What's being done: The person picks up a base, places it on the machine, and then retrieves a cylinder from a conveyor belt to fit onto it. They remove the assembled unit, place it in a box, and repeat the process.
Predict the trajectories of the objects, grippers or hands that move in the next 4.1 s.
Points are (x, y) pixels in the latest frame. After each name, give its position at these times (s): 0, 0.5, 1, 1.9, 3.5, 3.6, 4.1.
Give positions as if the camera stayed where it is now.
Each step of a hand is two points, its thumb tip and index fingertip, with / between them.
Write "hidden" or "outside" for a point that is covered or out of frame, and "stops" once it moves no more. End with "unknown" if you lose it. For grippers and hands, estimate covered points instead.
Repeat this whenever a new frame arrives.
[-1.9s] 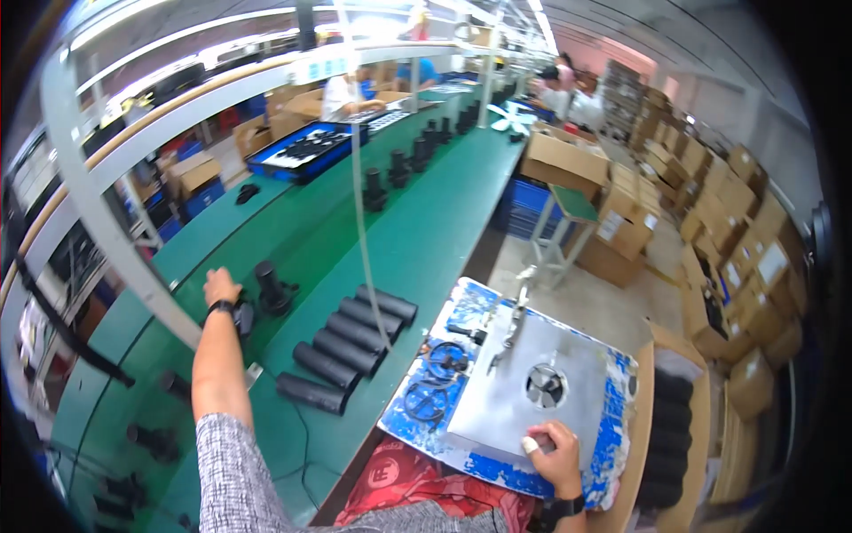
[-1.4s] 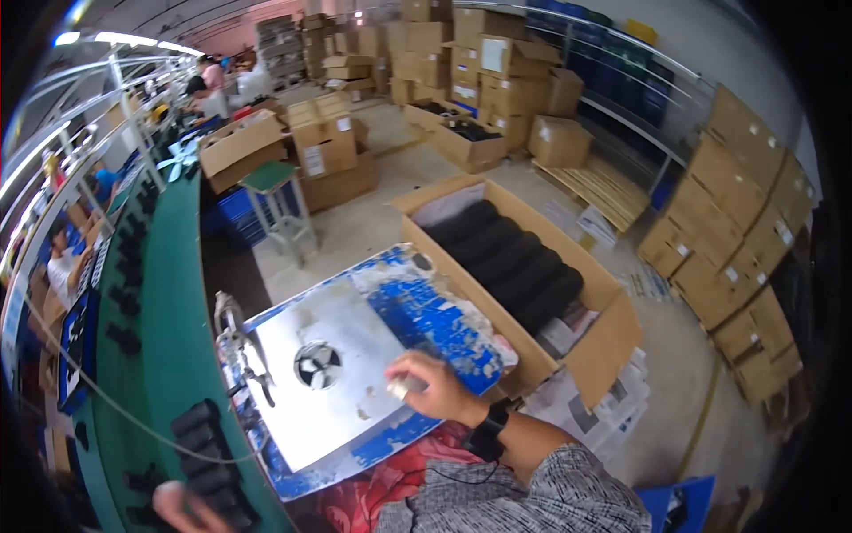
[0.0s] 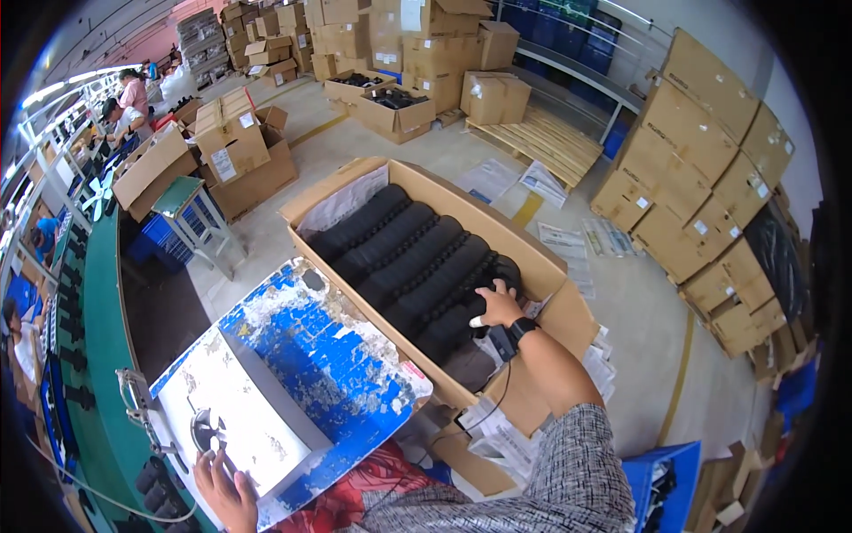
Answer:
stack of black ring bases: (450, 329) (450, 329) (450, 329) (455, 329) (304, 372) (304, 371) (319, 373)
right hand: (472, 323)/(476, 292) (481, 326)/(484, 294) (481, 328)/(491, 297) (480, 328)/(498, 289) (319, 364)/(304, 347) (316, 364)/(303, 347) (332, 366)/(331, 336)

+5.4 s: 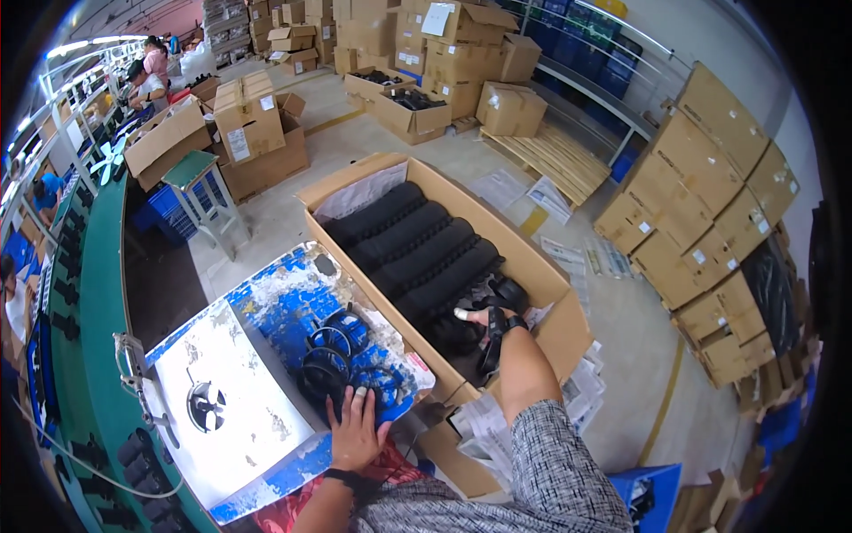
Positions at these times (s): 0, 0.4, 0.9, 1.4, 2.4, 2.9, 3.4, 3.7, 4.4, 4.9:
stack of black ring bases: (455, 332) (456, 331) (452, 327) (464, 336) (307, 305) (310, 318) stops
small bunch of black ring bases: (506, 293) (506, 293) (506, 293) (506, 293) (506, 293) (506, 293) (491, 308) (482, 317) (476, 320) (397, 348)
right hand: (454, 326)/(477, 311) (431, 335)/(465, 305) (442, 340)/(461, 313) (469, 331)/(462, 316) (318, 296)/(311, 286) (389, 280)/(384, 264) (488, 320)/(492, 292) (483, 333)/(475, 320) (479, 345)/(480, 334) (407, 391)/(396, 381)

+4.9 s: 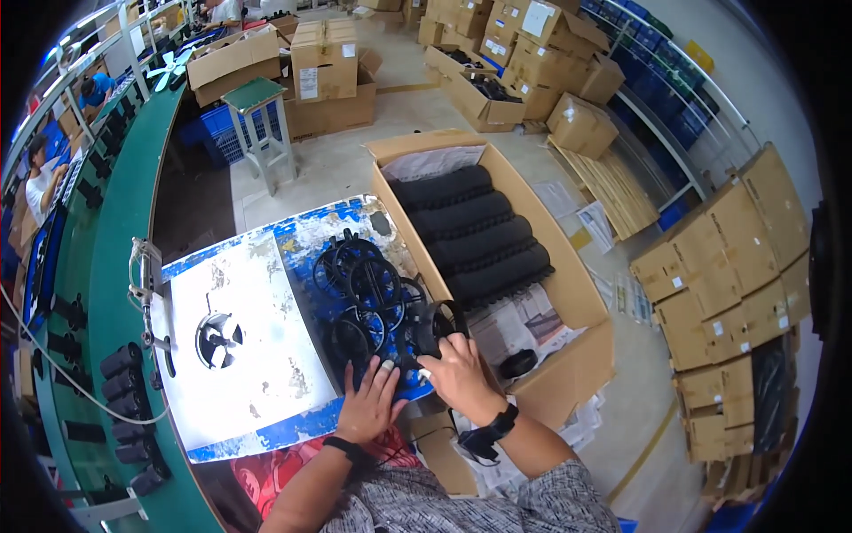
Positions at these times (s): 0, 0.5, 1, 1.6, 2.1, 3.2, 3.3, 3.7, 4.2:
black plastic ring base: (518, 364) (518, 364) (511, 375) (476, 343) (234, 464) (230, 444) (226, 419) (218, 328) (223, 328)
left hand: (404, 402)/(400, 372) (404, 401)/(410, 374) (403, 403)/(414, 380) (404, 407)/(409, 379) (245, 467)/(250, 438) (239, 443)/(218, 419) (236, 416)/(214, 399) (222, 324)/(207, 313) (213, 332)/(205, 324)
right hand: (434, 374)/(426, 361) (457, 347)/(438, 334) (525, 372)/(520, 367) (480, 388)/(471, 383) (264, 489)/(249, 485) (247, 448)/(236, 412) (243, 418)/(236, 383) (236, 323)/(236, 294) (239, 341)/(229, 291)

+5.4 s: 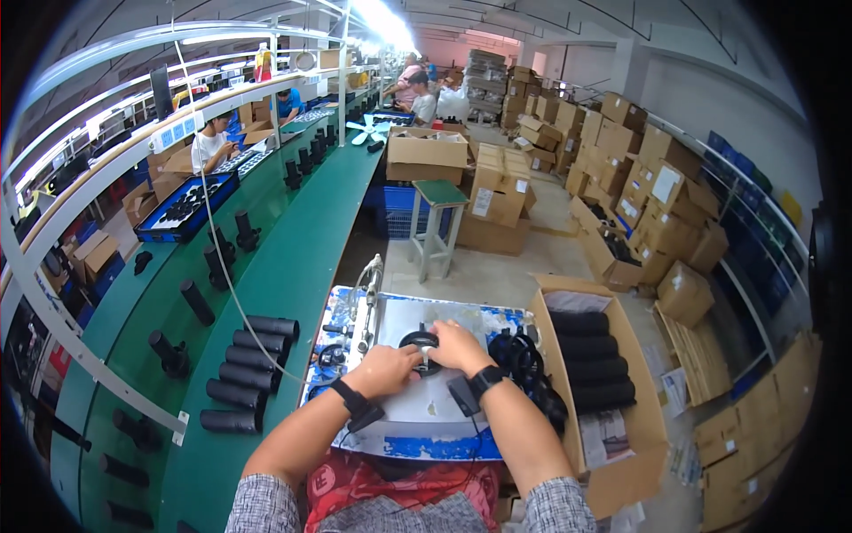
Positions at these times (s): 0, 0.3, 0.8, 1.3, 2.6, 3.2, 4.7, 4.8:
black plastic cylinder: (197, 302) (197, 302) (197, 302) hidden (444, 326) (429, 332) stops
left hand: (414, 374)/(418, 362) (419, 376)/(424, 364) (423, 382)/(426, 365) (216, 289)/(211, 274) (366, 390)/(364, 368) (383, 398)/(385, 382) (331, 334)/(332, 325) (334, 333)/(335, 325)
right hand: (429, 349)/(431, 329) (434, 344)/(434, 331) (438, 347)/(440, 330) (408, 414)/(419, 411) (429, 347)/(444, 323) (426, 354)/(443, 326) (424, 353)/(436, 327) (422, 354)/(436, 328)

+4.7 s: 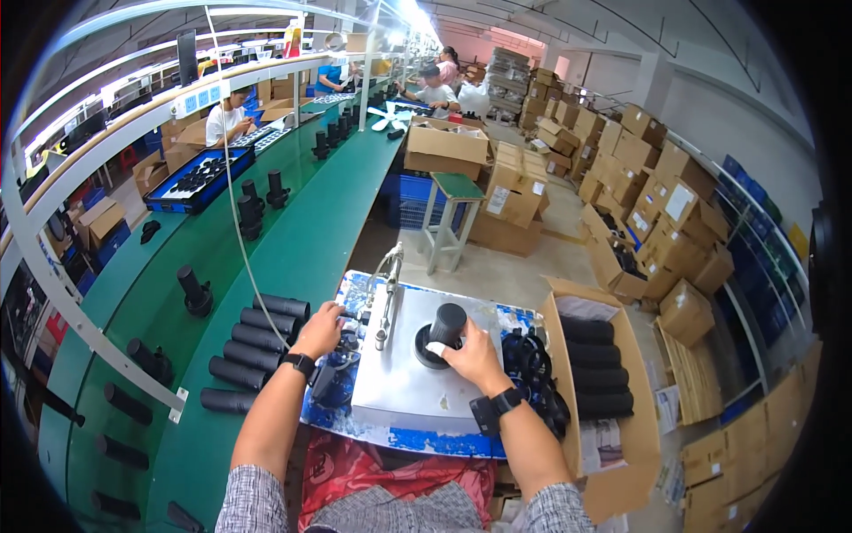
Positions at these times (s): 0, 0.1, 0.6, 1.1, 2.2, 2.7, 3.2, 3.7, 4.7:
black plastic ring base: (434, 348) (434, 348) (432, 348) (389, 382) (178, 323) (210, 291) stops
black plastic cylinder: (445, 330) (445, 328) (443, 328) (388, 436) (170, 306) (203, 277) stops
black plastic ring base: hidden hidden hidden hidden hidden (530, 372) (479, 409) (440, 396) (433, 342)
left hand: (340, 320)/(342, 311) (343, 319)/(344, 311) (348, 317)/(346, 307) (368, 465)/(365, 452) (171, 298)/(160, 277) (239, 368)/(223, 343) (457, 400)/(458, 373) (439, 400)/(433, 374) (418, 343)/(413, 331)
right hand: (436, 346)/(450, 321) (435, 347)/(451, 322) (436, 345)/(448, 322) (401, 429)/(399, 421) (511, 437)/(516, 431) (525, 382)/(534, 379) (511, 423)/(498, 423) (454, 400)/(467, 377) (437, 353)/(452, 324)

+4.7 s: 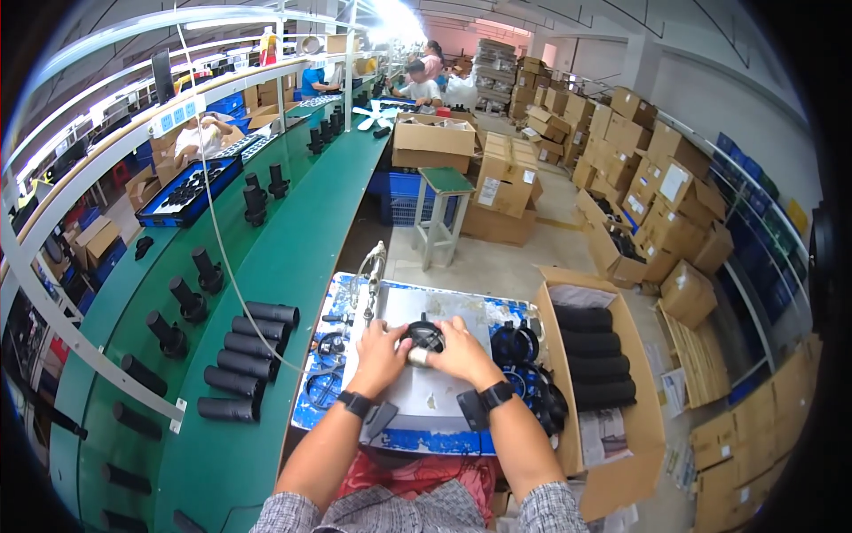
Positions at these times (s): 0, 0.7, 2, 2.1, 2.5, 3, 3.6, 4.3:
black plastic cylinder: (144, 374) (144, 374) (144, 374) (144, 374) (144, 374) (171, 323) (461, 320) (434, 324)
left hand: (407, 343)/(401, 331) (331, 315)/(339, 304) (431, 368)/(434, 352) (427, 367)/(431, 348) (170, 324)/(167, 314) (166, 314)/(165, 295) (387, 370)/(383, 348) (390, 385)/(393, 373)
right hand: (427, 352)/(442, 322) (419, 364)/(442, 327) (438, 339)/(447, 321) (438, 338)/(449, 319) (472, 395)/(478, 387) (462, 403)/(468, 394) (434, 337)/(450, 317) (428, 345)/(441, 316)

